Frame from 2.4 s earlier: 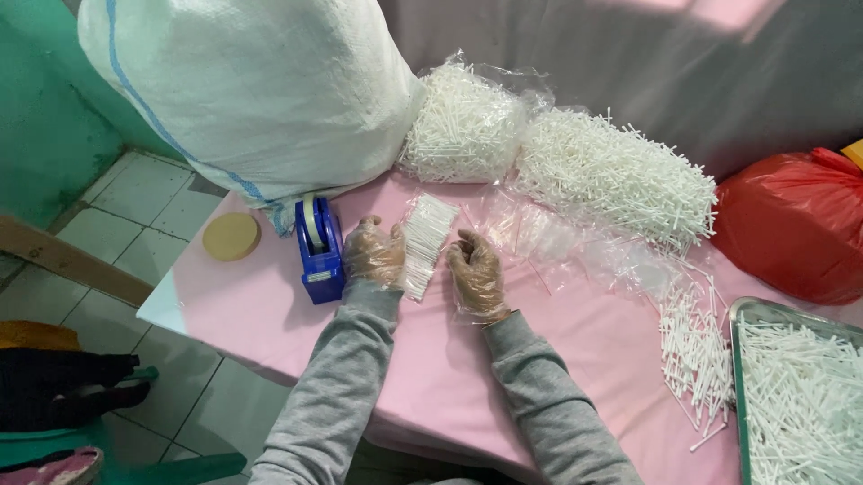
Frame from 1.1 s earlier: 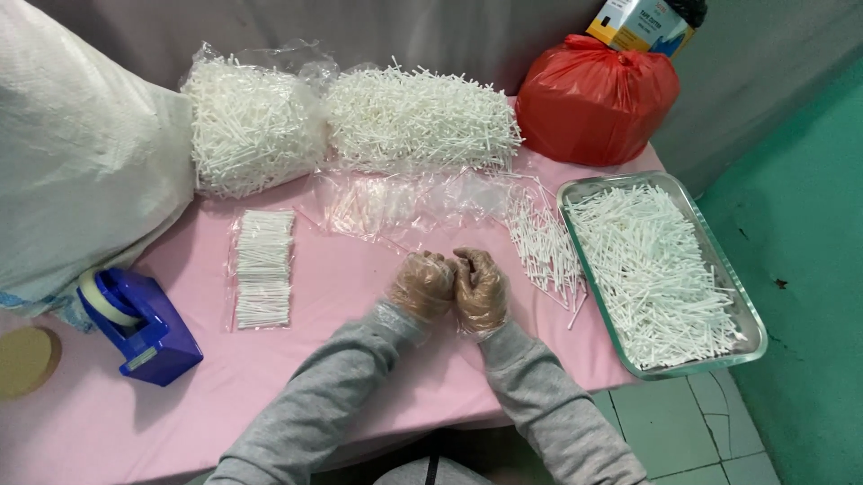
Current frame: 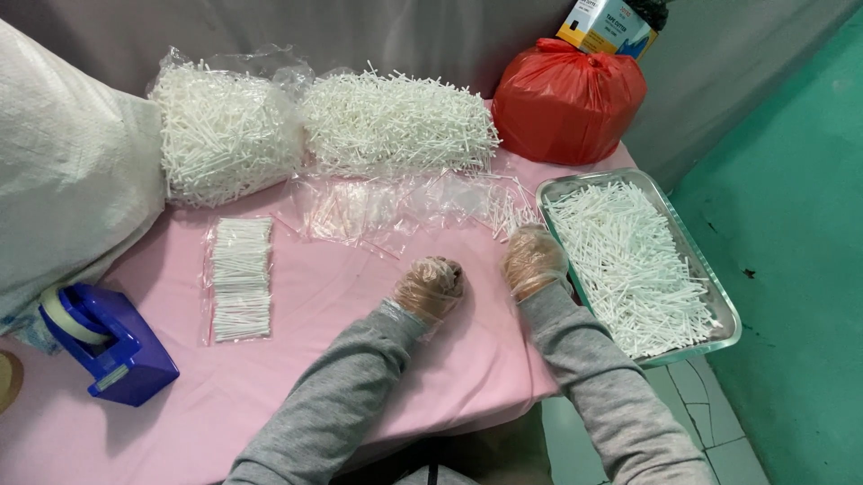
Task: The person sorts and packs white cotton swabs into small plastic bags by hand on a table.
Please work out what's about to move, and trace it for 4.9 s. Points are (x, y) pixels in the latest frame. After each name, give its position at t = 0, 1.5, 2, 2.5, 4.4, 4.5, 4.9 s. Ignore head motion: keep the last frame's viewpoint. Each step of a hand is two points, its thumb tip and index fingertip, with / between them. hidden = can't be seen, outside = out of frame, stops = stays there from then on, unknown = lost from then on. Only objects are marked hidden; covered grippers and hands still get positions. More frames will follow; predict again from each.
bundle of white cotton swabs: hidden (518, 244) (421, 249) (411, 244) (387, 256) (392, 255) (413, 262)
left hand: (418, 294)/(423, 268) (466, 255)/(463, 241) (446, 253)/(447, 231) (424, 243)/(432, 240) (372, 273)/(423, 229) (398, 259)/(437, 230) (410, 281)/(427, 259)
right hand: (511, 247)/(518, 245) (520, 249)/(529, 252) (447, 252)/(429, 248) (419, 268)/(420, 259) (427, 278)/(423, 250) (438, 262)/(430, 223) (422, 303)/(419, 280)

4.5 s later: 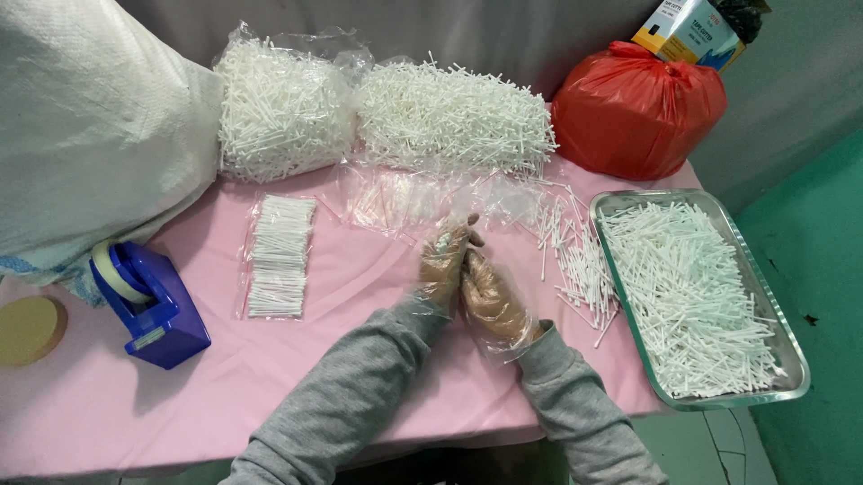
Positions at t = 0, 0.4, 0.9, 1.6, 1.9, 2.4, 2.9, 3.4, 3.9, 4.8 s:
bundle of white cotton swabs: (446, 241) (459, 253) (462, 259) (470, 282) (467, 289) (476, 292) (480, 286) stops
left hand: (449, 247)/(490, 223) (451, 273)/(470, 254) (468, 262)/(481, 263) (388, 318)/(390, 299) (404, 324)/(391, 325) (439, 323)/(409, 310) (478, 328)/(447, 286) (483, 355)/(451, 269) (467, 261)/(427, 233) (386, 236)/(455, 217)
right hand: (485, 256)/(481, 217) (460, 296)/(460, 273) (472, 288)/(471, 276) (483, 303)/(485, 300) (474, 296)/(483, 310) (481, 287)/(480, 295) (509, 309)/(500, 269) (491, 291)/(486, 280) (448, 334)/(469, 295) (446, 330)/(466, 311)

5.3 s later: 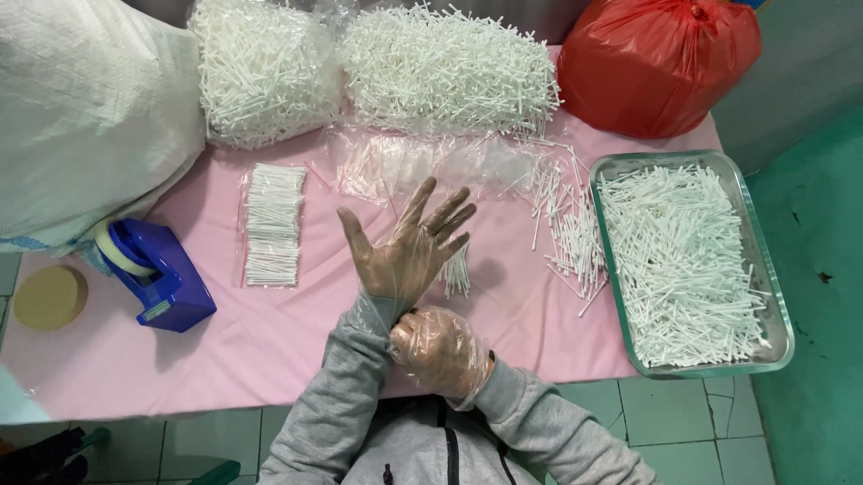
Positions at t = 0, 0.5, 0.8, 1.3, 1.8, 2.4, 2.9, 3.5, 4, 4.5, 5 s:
left hand: (338, 214)/(426, 174) (435, 268)/(415, 237) (462, 327)/(430, 226) (469, 330)/(446, 216) (462, 316)/(464, 221) (443, 313)/(430, 289) (457, 287)/(444, 236) (463, 319)/(461, 230) (475, 309)/(491, 228) (458, 304)/(444, 220) (476, 328)/(435, 261)
right hand: (382, 344)/(405, 348) (473, 283)/(476, 279) (475, 268)/(477, 258) (481, 250)/(480, 237) (471, 238)/(461, 232) (455, 274)/(459, 282) (463, 267)/(470, 261) (452, 255)/(460, 261) (472, 257)/(476, 259) (470, 258)/(476, 266) (463, 265)/(469, 274)

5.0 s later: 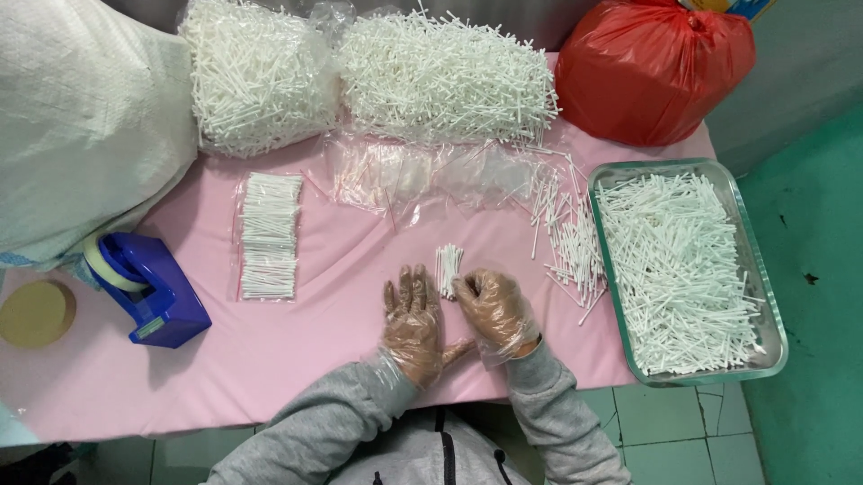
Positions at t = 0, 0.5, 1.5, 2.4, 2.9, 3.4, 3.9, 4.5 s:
small bunch of a few white cotton swabs: hidden hidden (571, 272) (557, 293) (502, 285) (488, 275) (475, 278) (467, 270)
left hand: (474, 341)/(432, 274) (464, 304)/(417, 245) (459, 299)/(435, 244) (449, 299)/(428, 247) (413, 267)/(420, 242) (451, 311)/(435, 256) (452, 312)/(434, 255) (465, 312)/(458, 240)
right hand: (461, 277)/(466, 285) (533, 269)/(544, 270) (569, 280)/(578, 294) (551, 311)/(559, 324) (541, 309)/(511, 288) (501, 282)/(496, 287) (501, 276)/(512, 289) (467, 279)/(468, 287)

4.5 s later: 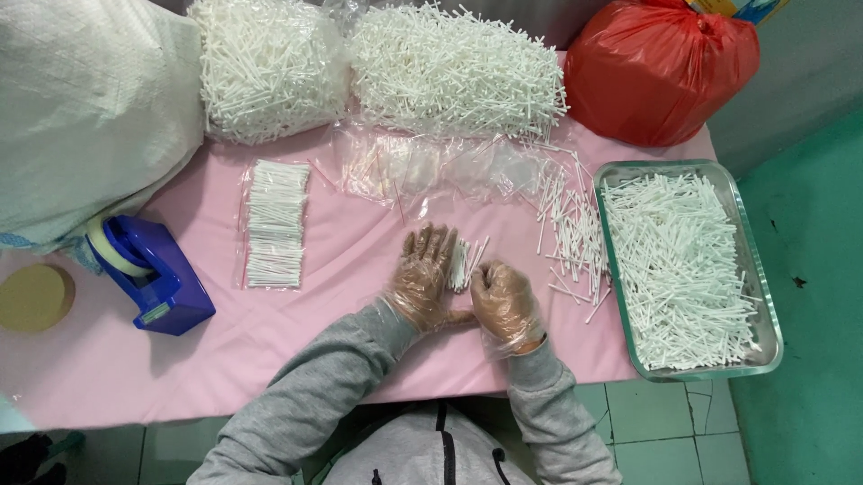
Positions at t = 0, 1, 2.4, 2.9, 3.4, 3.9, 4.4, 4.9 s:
single white cotton swab: hidden hidden hidden hidden hidden hidden (470, 256) (494, 249)
left hand: (471, 303)/(466, 231) (472, 318)/(469, 232) (475, 336)/(464, 237) (474, 312)/(493, 240) (459, 324)/(452, 235) (456, 308)/(451, 243) (476, 319)/(445, 241) (478, 319)/(446, 240)
right hand: (472, 271)/(473, 279) (483, 253)/(475, 248) (476, 254)/(468, 252) (476, 263)/(471, 263) (484, 269)/(479, 264) (467, 262)/(472, 274) (467, 268)/(474, 277) (496, 260)/(502, 267)

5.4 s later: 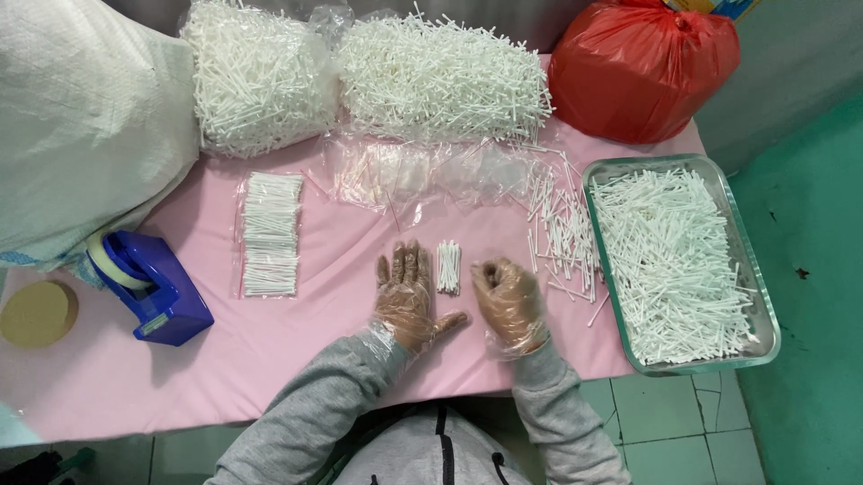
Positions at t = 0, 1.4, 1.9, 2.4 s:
left hand: (468, 319)/(430, 249) (430, 301)/(428, 260) (458, 288)/(422, 244) (419, 256)/(386, 219)
right hand: (471, 269)/(478, 275) (452, 267)/(454, 271) (454, 243)/(453, 235) (455, 236)/(456, 236)

